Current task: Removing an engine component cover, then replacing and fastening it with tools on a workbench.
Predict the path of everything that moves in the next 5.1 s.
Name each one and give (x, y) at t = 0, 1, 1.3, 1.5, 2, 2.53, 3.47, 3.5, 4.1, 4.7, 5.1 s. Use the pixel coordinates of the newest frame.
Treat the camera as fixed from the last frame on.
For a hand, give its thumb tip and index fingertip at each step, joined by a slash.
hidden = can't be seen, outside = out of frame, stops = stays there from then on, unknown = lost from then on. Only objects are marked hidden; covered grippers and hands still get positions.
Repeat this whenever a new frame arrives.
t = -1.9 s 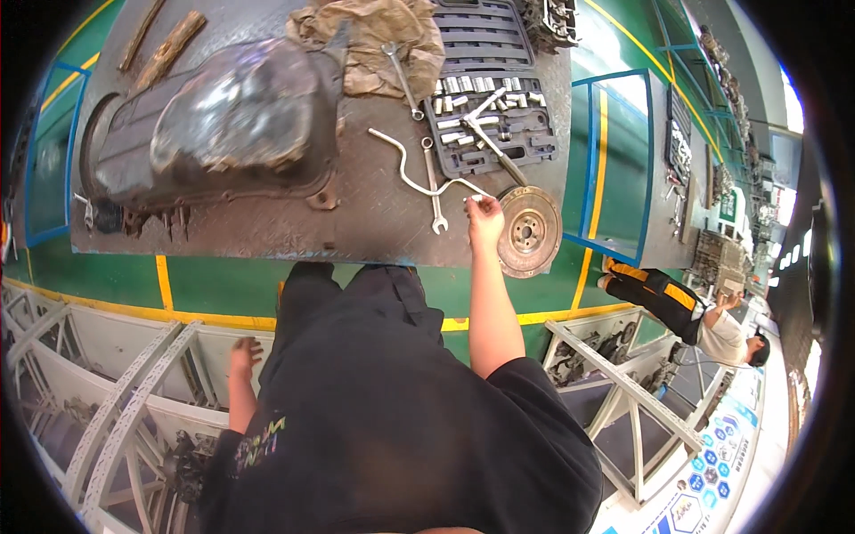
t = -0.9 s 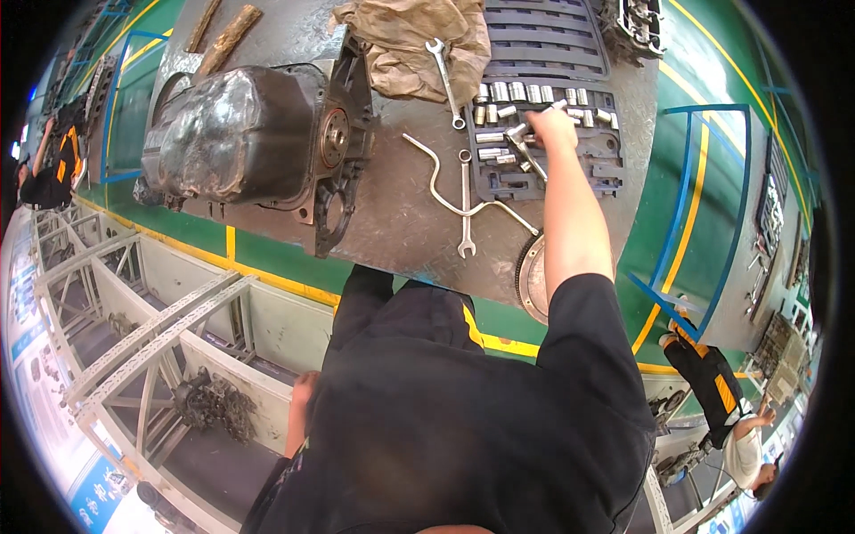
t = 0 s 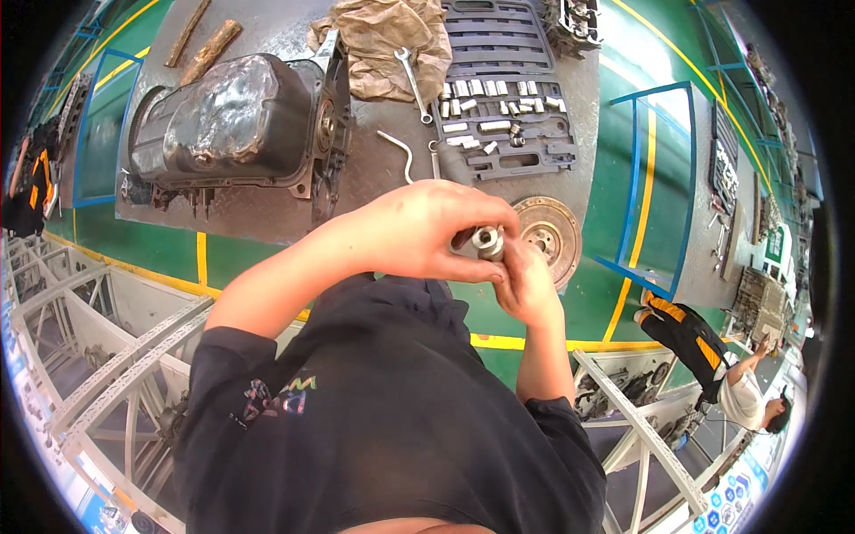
ratchet wrench with extension bar: (468, 200) (292, 300) (281, 275) (279, 313) (450, 309) (498, 365) (504, 367) (504, 365) (475, 349) (206, 411) (108, 352)
small chrome socket: (486, 240) (246, 300) (211, 318) (200, 331) (214, 213) (259, 186) (260, 184) (260, 184) (261, 183) (244, 192) (244, 192)
left hand: (488, 260)/(506, 220) (310, 308)/(295, 292) (262, 333)/(249, 313) (241, 341)/(231, 319) (237, 223)/(231, 201) (267, 197)/(258, 188) (279, 189)/(261, 179) (280, 189)/(261, 179) (274, 201)/(256, 188) (298, 322)/(277, 319) (168, 269)/(137, 270)
right hand: (487, 264)/(488, 248) (340, 312)/(356, 300) (294, 337)/(308, 323) (287, 355)/(306, 342) (487, 288)/(499, 295) (499, 336)/(503, 347) (505, 348)/(505, 363) (505, 349)/(505, 363) (485, 326)/(496, 339) (424, 354)/(412, 312) (294, 212)/(292, 182)

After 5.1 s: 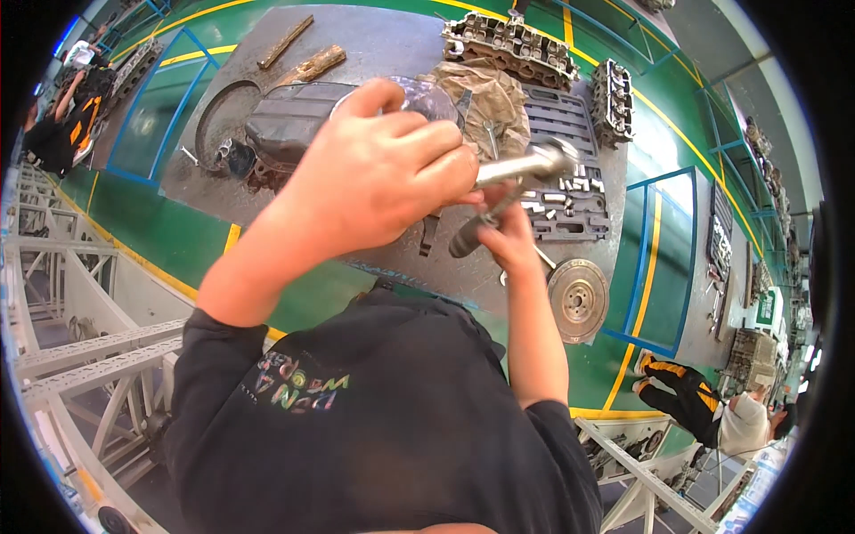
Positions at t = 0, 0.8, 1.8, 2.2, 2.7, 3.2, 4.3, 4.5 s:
ratchet wrench with extension bar: (518, 190) (455, 166) (540, 274) (535, 329) (450, 301) (428, 309) (531, 307) (512, 298)
small chrome socket: (405, 189) (405, 189) (404, 250) (404, 269) (336, 237) hidden hidden hidden
left hand: (456, 191)/(439, 172) (413, 180)/(412, 164) (409, 282)/(412, 265) (407, 262)/(419, 254) (348, 218)/(369, 239) (341, 271)/(344, 273) (469, 307)/(446, 289) (460, 318)/(437, 299)
right hand: (489, 208)/(480, 189) (459, 178)/(478, 172) (530, 291)/(529, 300) (518, 339)/(514, 349) (447, 319)/(449, 327) (395, 328)/(414, 308) (525, 320)/(522, 308) (504, 318)/(498, 306)

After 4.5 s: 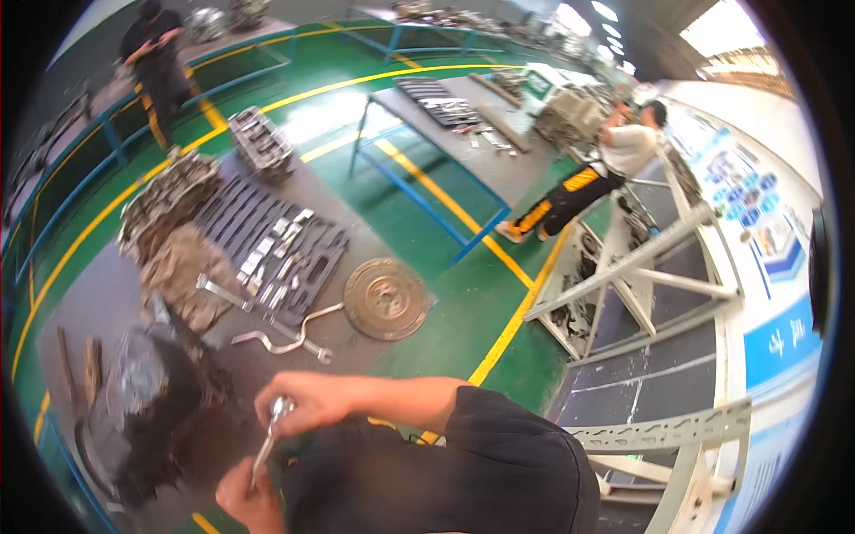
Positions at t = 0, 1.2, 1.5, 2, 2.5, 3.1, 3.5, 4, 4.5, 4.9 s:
ratchet wrench with extension bar: (281, 413) (179, 375) (176, 381) (173, 367) (175, 371) (201, 365) (199, 363) (212, 376) (180, 355) (200, 374)
left hand: (262, 467)/(254, 461) (188, 390)/(175, 376) (185, 391)/(155, 369) (181, 389)/(152, 379) (169, 398)/(153, 384) (201, 392)/(182, 390) (190, 394)/(176, 387) (196, 389)/(181, 388) (188, 386)/(181, 388) (189, 387)/(187, 393)
right hand: (282, 438)/(278, 429) (185, 398)/(161, 368) (189, 391)/(163, 366) (177, 353)/(171, 345) (194, 359)/(198, 357) (220, 358)/(219, 344) (222, 358)/(228, 339) (233, 374)/(231, 359) (200, 355)/(201, 340) (221, 380)/(219, 366)

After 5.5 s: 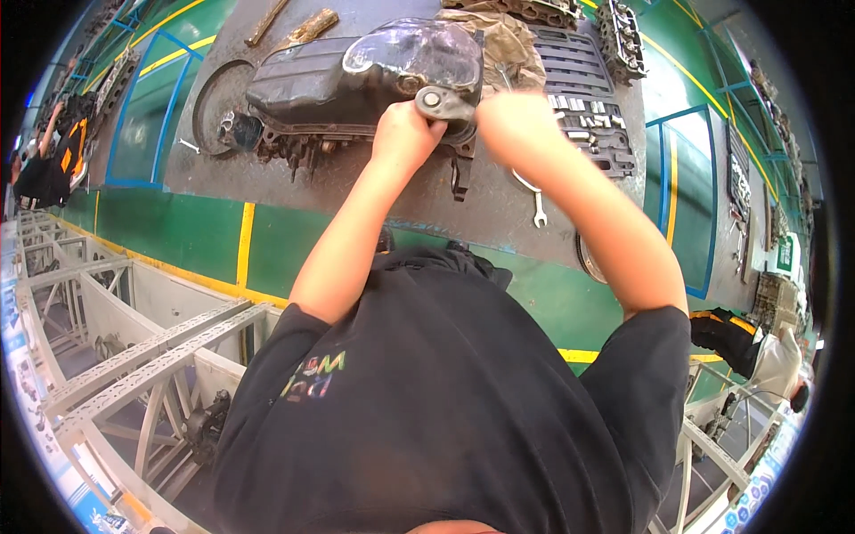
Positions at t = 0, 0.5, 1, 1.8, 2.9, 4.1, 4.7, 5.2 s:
ratchet wrench with extension bar: (468, 113) (475, 83) (455, 131) (465, 79) (445, 148) (449, 118) (445, 142) (468, 90)
left hand: (442, 123)/(433, 117) (446, 121)/(435, 117) (437, 120)/(423, 125) (434, 119)/(424, 124) (437, 128)/(420, 134) (427, 117)/(414, 124) (434, 121)/(421, 127) (437, 118)/(423, 123)
right hand: (498, 130)/(501, 125) (507, 102)/(508, 95) (480, 159)/(484, 154) (491, 85)/(495, 83) (478, 160)/(478, 158) (482, 135)/(480, 129) (479, 160)/(480, 150) (504, 106)/(502, 105)

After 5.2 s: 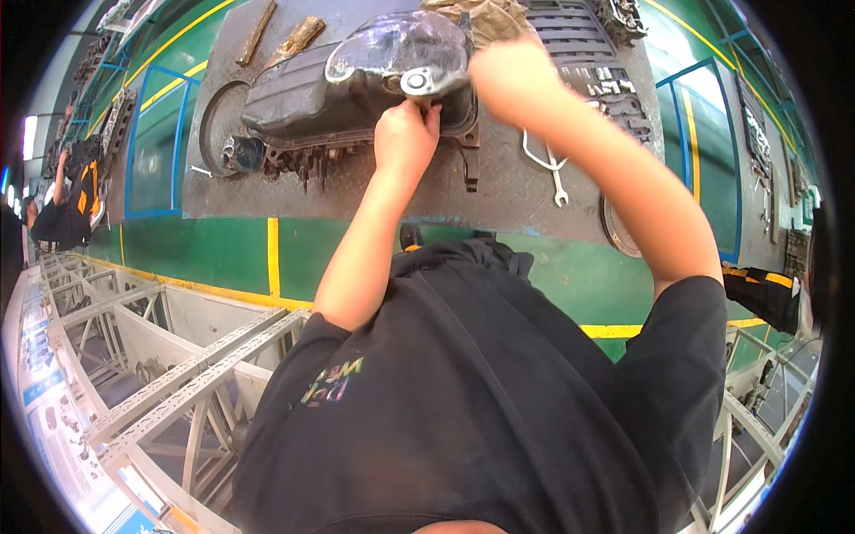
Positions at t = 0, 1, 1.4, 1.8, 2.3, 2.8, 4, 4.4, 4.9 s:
ratchet wrench with extension bar: (461, 79) (441, 135) (451, 83) (459, 73) (457, 107) (431, 129) (461, 128) (457, 84) (476, 120)
left hand: (436, 112)/(423, 119) (428, 121)/(419, 125) (432, 117)/(421, 123) (434, 116)/(424, 124) (432, 126)/(422, 131) (429, 114)/(417, 122) (440, 119)/(429, 122) (441, 111)/(431, 123) (446, 114)/(438, 128)
right hand: (500, 91)/(499, 90) (474, 155)/(476, 144) (486, 95)/(489, 86) (501, 90)/(500, 82) (493, 121)/(496, 116) (420, 145)/(443, 154) (485, 131)/(489, 121) (483, 100)/(483, 97) (489, 121)/(492, 113)

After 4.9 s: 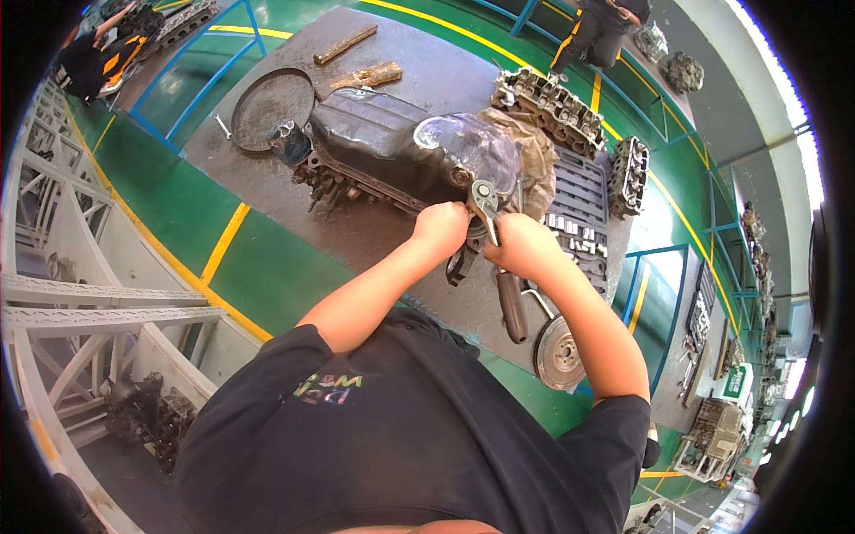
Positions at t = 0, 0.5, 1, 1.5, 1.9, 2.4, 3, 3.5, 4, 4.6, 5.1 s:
ratchet wrench with extension bar: (493, 234) (514, 203) (519, 207) (523, 222) (512, 236) (522, 216) (518, 233) (517, 214) (516, 226) (512, 217) (517, 218)
left hand: (471, 216)/(457, 224) (478, 220)/(465, 224) (470, 226)/(466, 229) (467, 235)/(467, 235) (464, 231)/(461, 235) (468, 233)/(461, 238) (474, 229)/(459, 238) (474, 228)/(456, 235) (473, 226)/(455, 232) (462, 230)/(455, 235) (471, 227)/(455, 234)
right hand: (506, 240)/(510, 235) (531, 219)/(533, 215) (522, 227)/(534, 220) (521, 238)/(536, 233) (501, 253)/(523, 252) (523, 227)/(533, 222) (513, 244)/(525, 239) (524, 232)/(525, 225) (519, 245)/(531, 245) (505, 227)/(523, 223) (523, 244)/(536, 239)

